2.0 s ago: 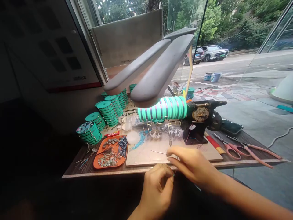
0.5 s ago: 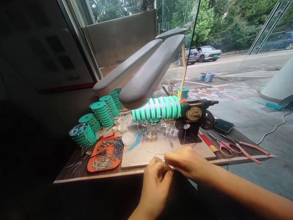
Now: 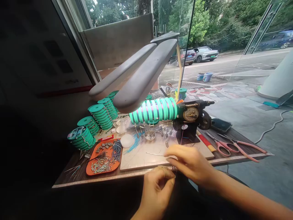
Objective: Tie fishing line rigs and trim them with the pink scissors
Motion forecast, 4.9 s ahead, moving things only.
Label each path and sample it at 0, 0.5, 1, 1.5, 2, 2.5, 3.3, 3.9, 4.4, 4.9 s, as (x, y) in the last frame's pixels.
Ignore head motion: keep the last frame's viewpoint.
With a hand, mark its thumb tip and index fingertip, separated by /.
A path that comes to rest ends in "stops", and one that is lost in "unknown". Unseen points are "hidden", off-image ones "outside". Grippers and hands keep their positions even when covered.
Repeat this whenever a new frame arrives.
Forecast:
fishing line rig: (175, 173) (182, 179) (155, 170) (156, 167) (163, 176) (164, 175) (150, 165) (155, 175) (156, 171) (158, 176)
left hand: (175, 177)/(179, 182) (184, 182)/(179, 182) (157, 177)/(165, 171) (159, 174)/(163, 176) (161, 175)/(158, 176) (164, 177)/(161, 177) (154, 174)/(160, 175) (157, 173)/(156, 177) stops
right hand: (171, 160)/(169, 165) (186, 189)/(183, 195) (156, 172)/(159, 178) (149, 163)/(148, 164) (164, 194)/(160, 192) (166, 187)/(166, 195) (141, 162)/(143, 164) (155, 193)/(157, 200) (152, 165)/(147, 165) (161, 197)/(157, 196)

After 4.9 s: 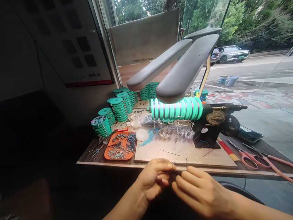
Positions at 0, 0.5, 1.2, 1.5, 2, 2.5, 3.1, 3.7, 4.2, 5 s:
fishing line rig: (176, 169) (184, 179) (169, 162) (184, 170) (191, 178) (185, 172) (181, 168) (169, 160) (179, 167) (179, 168)
left hand: (176, 168)/(173, 168) (185, 177)/(182, 177) (172, 170)/(179, 171) (186, 175)/(183, 176) (195, 179)/(189, 180) (179, 174)/(186, 177) (182, 170)/(179, 173) (170, 169)/(179, 165) (179, 170)/(174, 170) (180, 172)/(175, 171)
right hand: (179, 188)/(173, 187) (182, 187)/(187, 195) (162, 156)/(164, 158) (193, 167)/(189, 173) (195, 186)/(189, 188) (192, 196)/(194, 209) (184, 168)/(178, 169) (164, 154)/(168, 158) (186, 183)/(178, 180) (182, 180)/(176, 181)

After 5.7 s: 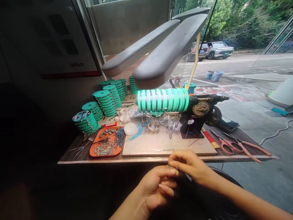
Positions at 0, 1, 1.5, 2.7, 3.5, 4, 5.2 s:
fishing line rig: (176, 169) (172, 166) (155, 154) (173, 170) (172, 168) (171, 165) (173, 168)
left hand: (176, 173)/(174, 169) (170, 168)/(175, 173) (158, 162)/(165, 160) (174, 170)/(172, 172) (173, 165)/(172, 171) (171, 166)/(173, 172) (174, 167)/(171, 171)
right hand: (169, 163)/(173, 170) (178, 176)/(177, 185) (147, 148)/(150, 151) (174, 186)/(179, 190) (172, 176)/(175, 188) (174, 164)/(175, 171) (178, 175)/(173, 177)

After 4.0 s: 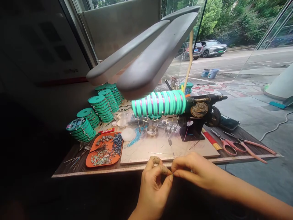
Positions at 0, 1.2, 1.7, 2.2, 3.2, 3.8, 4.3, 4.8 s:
left hand: (172, 175)/(174, 182) (175, 178)/(173, 181) (176, 185)/(175, 182) (176, 180)/(175, 182) (170, 185)/(174, 182) (168, 188)/(173, 181) (169, 186)/(171, 180) (174, 177)/(170, 178)
right hand: (176, 173)/(176, 180) (180, 186)/(174, 189) (188, 176)/(178, 176) (185, 182)/(174, 179) (175, 171)/(175, 177) (173, 174)/(173, 182) (172, 175)/(170, 182) (174, 176)/(171, 178)

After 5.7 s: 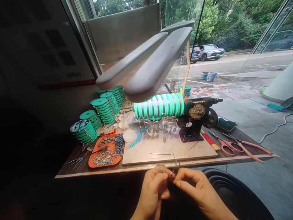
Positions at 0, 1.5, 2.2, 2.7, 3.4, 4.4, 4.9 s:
fishing line rig: (173, 174) (144, 170) (151, 178) (151, 176) (152, 178) hidden hidden
left hand: (170, 173)/(172, 175) (148, 175)/(144, 182) (145, 172)/(149, 173) (147, 171)/(150, 172) (148, 173)/(152, 171) unknown
right hand: (175, 178)/(180, 189) (164, 158)/(158, 154) (164, 173)/(162, 173) (159, 174)/(157, 174) (158, 185)/(156, 186) (172, 169)/(191, 189) (248, 133)/(251, 141)

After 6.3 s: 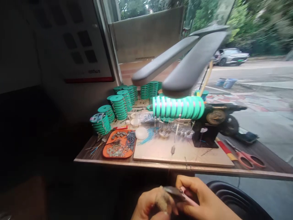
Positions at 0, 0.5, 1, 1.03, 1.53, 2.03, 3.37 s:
fishing line rig: (163, 199) (164, 193) (166, 189) (166, 190) (171, 164) (169, 165) (161, 185)
pink-handled pliers: (182, 195) (269, 153) (269, 163) stops
red and yellow stick tool: (226, 150) (226, 150) (200, 170) (197, 173) (174, 154) (164, 153) (221, 148)
pink scissors: (244, 156) (244, 156) (244, 156) (244, 156) (244, 156) (244, 156) (213, 193)
right hand: (184, 207)/(191, 200) (257, 149)/(251, 147) unknown

